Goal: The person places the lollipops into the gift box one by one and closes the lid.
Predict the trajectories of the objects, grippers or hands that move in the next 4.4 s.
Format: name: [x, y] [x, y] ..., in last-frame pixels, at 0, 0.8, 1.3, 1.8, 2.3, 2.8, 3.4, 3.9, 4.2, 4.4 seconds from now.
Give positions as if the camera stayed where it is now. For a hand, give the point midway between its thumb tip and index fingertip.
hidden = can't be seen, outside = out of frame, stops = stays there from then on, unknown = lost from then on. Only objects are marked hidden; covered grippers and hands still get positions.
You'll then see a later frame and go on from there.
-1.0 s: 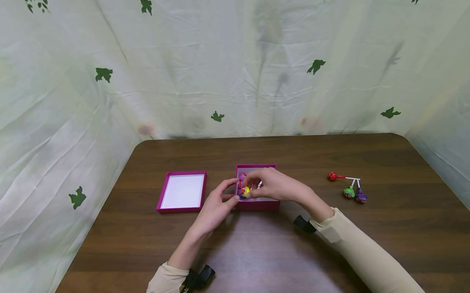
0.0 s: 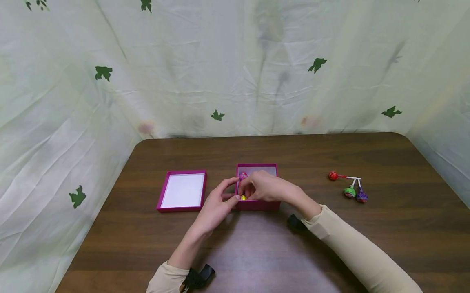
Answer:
right hand: [239, 199] [239, 195] [247, 191] [265, 180] [293, 167] [314, 167] [329, 172] [328, 177] [324, 178] [323, 179]

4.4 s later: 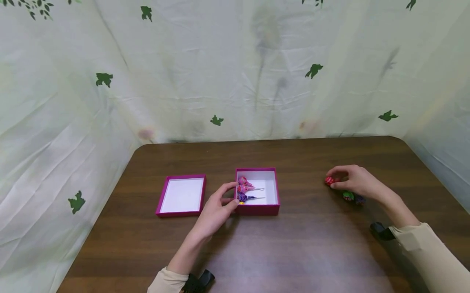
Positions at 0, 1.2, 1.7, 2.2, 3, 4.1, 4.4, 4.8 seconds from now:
red lollipop: [330, 181] [320, 180] [313, 177] [301, 176] [277, 174] [253, 179] [251, 178] [249, 181]
right hand: [321, 183] [311, 183] [305, 179] [293, 178] [269, 177] [245, 181] stops

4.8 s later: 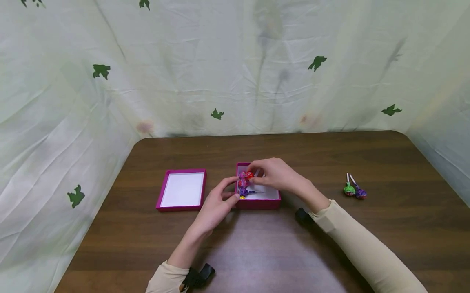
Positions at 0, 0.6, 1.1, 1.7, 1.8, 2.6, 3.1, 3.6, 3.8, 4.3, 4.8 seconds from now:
right hand: [243, 178] [242, 181] [243, 179] [244, 179] [244, 180] [243, 181] [244, 182] [246, 177] [249, 178] [268, 175] [302, 171]

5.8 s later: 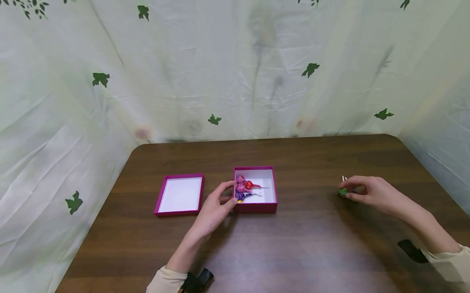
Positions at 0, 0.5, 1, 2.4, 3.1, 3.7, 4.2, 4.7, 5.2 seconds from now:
green lollipop: [343, 192] [345, 192] [344, 193] [325, 194] [313, 191] [302, 185] [291, 182] [284, 180] [275, 177]
right hand: [336, 193] [340, 195] [336, 194] [315, 198] [303, 193] [294, 188] [283, 184] [275, 182] [267, 179]

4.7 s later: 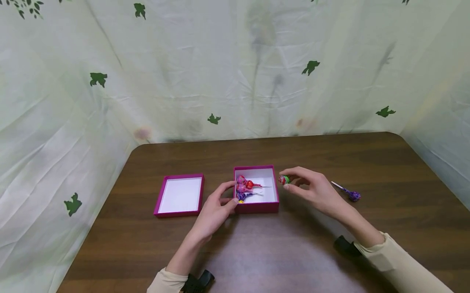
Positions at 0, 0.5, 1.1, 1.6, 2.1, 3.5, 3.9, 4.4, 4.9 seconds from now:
green lollipop: [285, 180] [276, 177] [263, 174] [254, 184] [250, 189] stops
right hand: [276, 182] [267, 179] [255, 175] [247, 187] [243, 192] [242, 192] [241, 188] [246, 189] [272, 188]

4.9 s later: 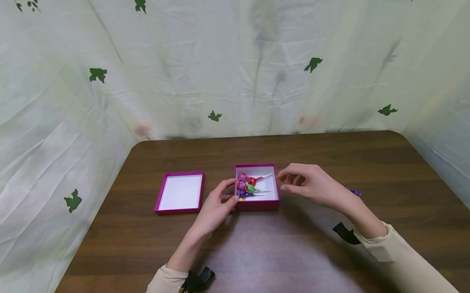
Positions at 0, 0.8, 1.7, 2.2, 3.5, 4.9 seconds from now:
purple lollipop: [355, 193] hidden [355, 195] [354, 198] [329, 190] [304, 176]
right hand: [273, 186] [324, 187] [346, 196] [344, 199] [318, 191] [296, 179]

